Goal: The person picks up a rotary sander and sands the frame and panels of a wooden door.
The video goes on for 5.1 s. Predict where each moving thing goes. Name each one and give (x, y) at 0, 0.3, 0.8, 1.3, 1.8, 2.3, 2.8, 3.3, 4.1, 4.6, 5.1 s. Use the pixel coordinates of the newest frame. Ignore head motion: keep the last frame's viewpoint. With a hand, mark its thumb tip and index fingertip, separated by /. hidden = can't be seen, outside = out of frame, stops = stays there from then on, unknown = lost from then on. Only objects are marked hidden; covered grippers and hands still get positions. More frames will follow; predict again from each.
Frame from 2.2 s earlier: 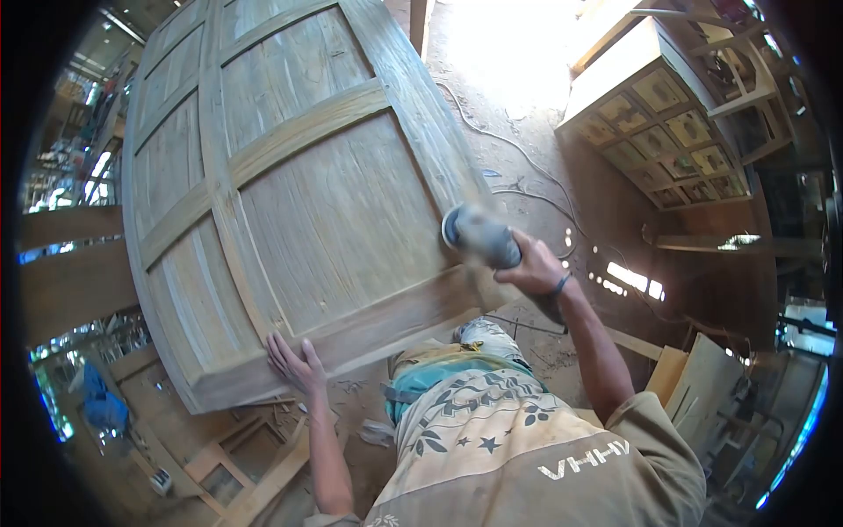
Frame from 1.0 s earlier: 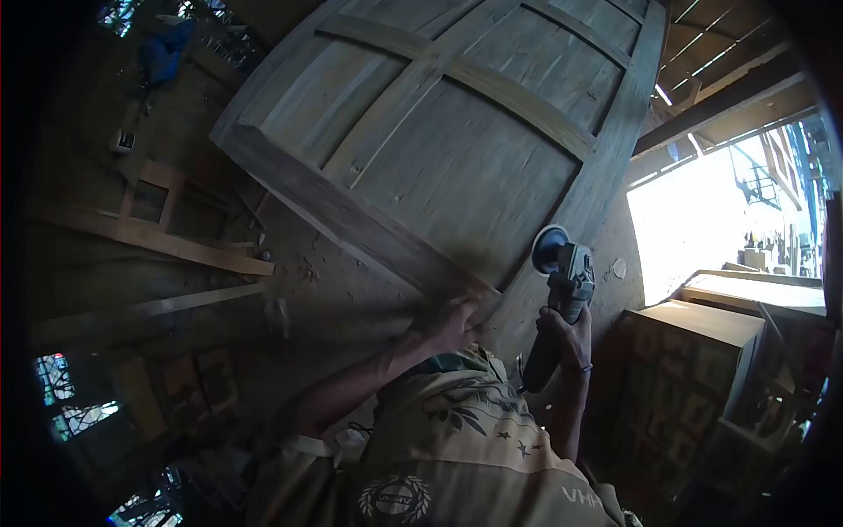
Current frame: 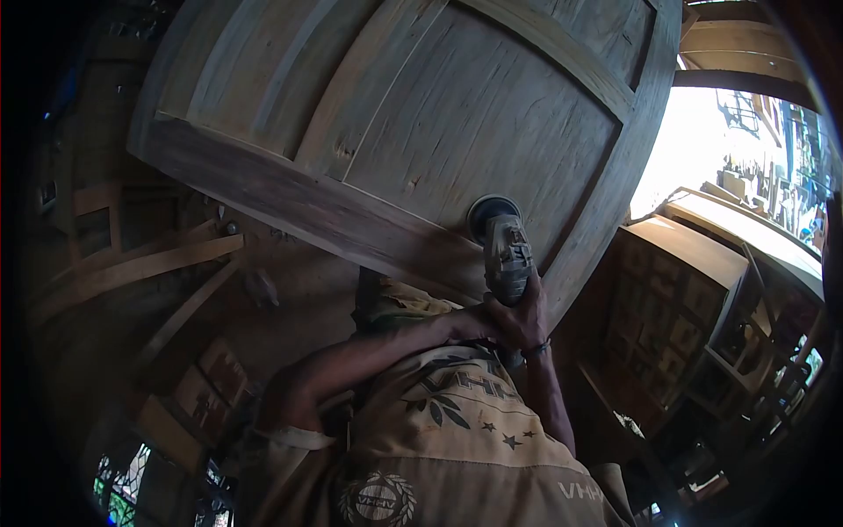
gray corded rotary sander: (507, 263) (454, 234) (469, 240) (523, 271) (417, 210) (519, 254) (462, 234) (490, 247) (522, 120) (491, 120) (473, 178)
left hand: (510, 346)/(516, 337) (478, 319)/(485, 303) (491, 323)/(499, 306) (526, 349)/(529, 339) (452, 290)/(463, 288) (507, 331)/(509, 323) (269, 142)/(280, 142) (294, 141)/(296, 141) (287, 137)/(291, 142) stops
right hand: (490, 295)/(513, 260) (441, 268)/(471, 216) (454, 275)/(482, 225) (508, 300)/(526, 272) (410, 241)/(435, 186) (499, 285)/(518, 258) (452, 271)/(482, 222) (471, 286)/(491, 244) (502, 151)/(520, 122) (482, 154)/(498, 122) (465, 217)/(483, 178)

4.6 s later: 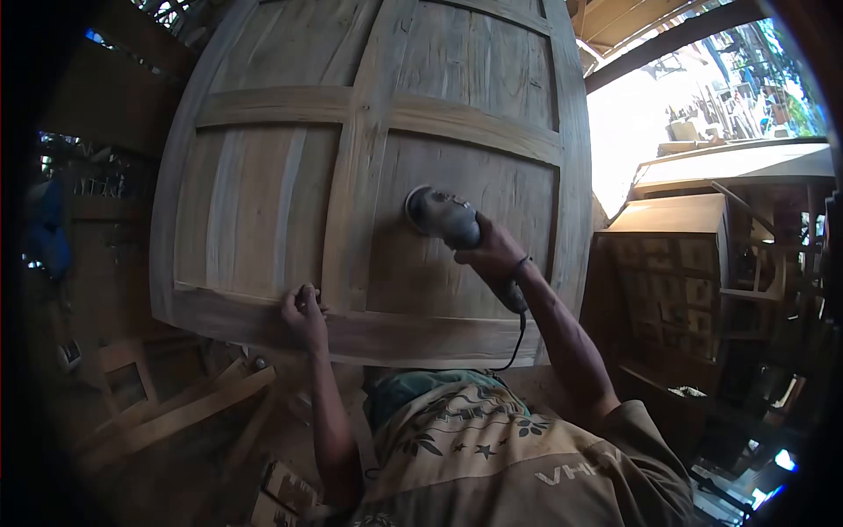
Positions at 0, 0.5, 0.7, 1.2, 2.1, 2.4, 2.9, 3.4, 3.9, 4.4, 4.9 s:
gray corded rotary sander: (456, 225) (459, 276) (452, 303) (453, 170) (469, 280) (443, 251) (451, 195) (436, 170) (442, 172) (452, 264) (444, 305)
right hand: (459, 256)/(461, 222) (465, 307)/(466, 271) (464, 337)/(462, 290) (449, 199)/(452, 177) (473, 314)/(474, 275) (450, 284)/(453, 248) (451, 225)/(453, 201) (432, 204)/(438, 179) (437, 203)/(442, 184) (458, 294)/(457, 259) (456, 336)/(453, 293)

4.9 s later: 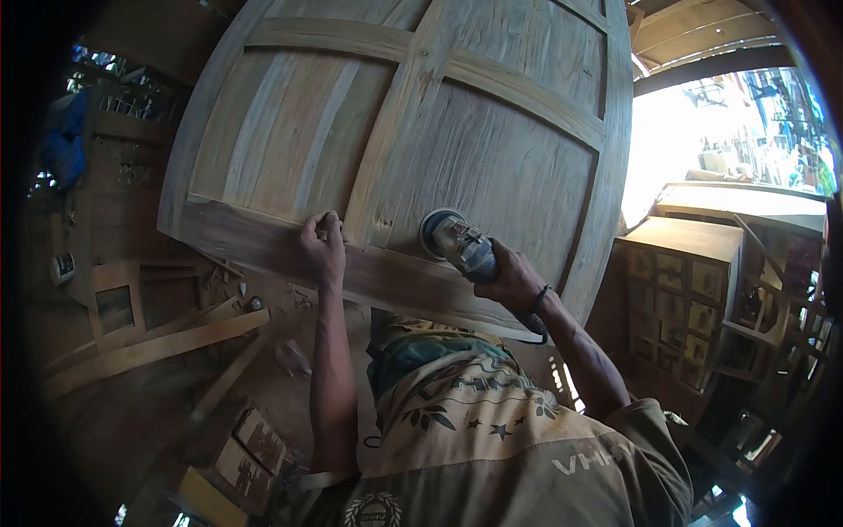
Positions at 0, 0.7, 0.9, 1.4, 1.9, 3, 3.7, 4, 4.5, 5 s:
gray corded rotary sander: (472, 254) (468, 172) (465, 232) (473, 172) (488, 117) (671, 141) (510, 230) (492, 243) (453, 241) (453, 213)
left hand: (331, 212)/(332, 213) (329, 212)/(332, 213) (329, 213)/(331, 214) (324, 214)/(328, 216) (326, 214)/(328, 218) (433, 342)/(424, 341) (478, 350)/(465, 364) (441, 348)/(427, 364) (443, 335)/(436, 351) (454, 330)/(446, 351)
right hand: (478, 289)/(482, 245) (475, 205)/(478, 174) (479, 262)/(475, 226) (489, 205)/(478, 170) (492, 146)/(489, 124) (660, 177)/(650, 137) (525, 269)/(513, 222) (510, 274)/(497, 228) (481, 260)/(454, 216) (485, 228)/(448, 192)

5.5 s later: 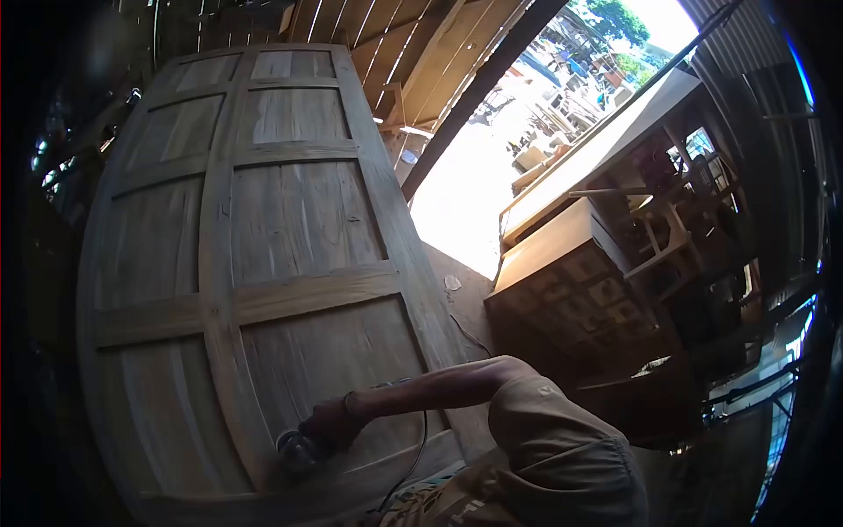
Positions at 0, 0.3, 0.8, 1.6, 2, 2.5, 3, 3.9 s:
gray corded rotary sander: (310, 443) (294, 408) (283, 361) (287, 366) (291, 347) (349, 443) (339, 345) (377, 410)
left hand: (371, 505)/(375, 506) (367, 487)/(371, 489) (366, 488)/(371, 491) (372, 508)/(379, 510) (374, 510)/(381, 522) (382, 521)/outside outside outside
right hand: (343, 455)/(315, 435) (330, 422)/(302, 404) (316, 379)/(289, 367) (316, 378)/(290, 355) (312, 368)/(300, 341) (379, 455)/(343, 429) (348, 369)/(343, 341) (394, 432)/(380, 400)

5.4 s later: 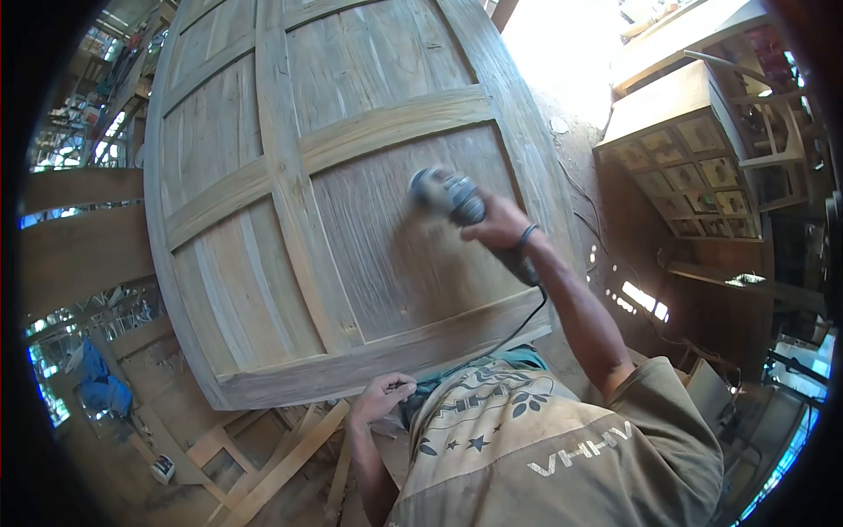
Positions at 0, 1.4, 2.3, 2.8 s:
gray corded rotary sander: (462, 203) (449, 184) (483, 197) (502, 216)
left hand: (412, 389)/(416, 386) (489, 239)/(491, 226) (501, 261)/(510, 265) (501, 291)/(506, 292)
right hand: (463, 234)/(471, 201) (439, 198)/(458, 170) (474, 208)/(489, 186) (493, 223)/(514, 211)

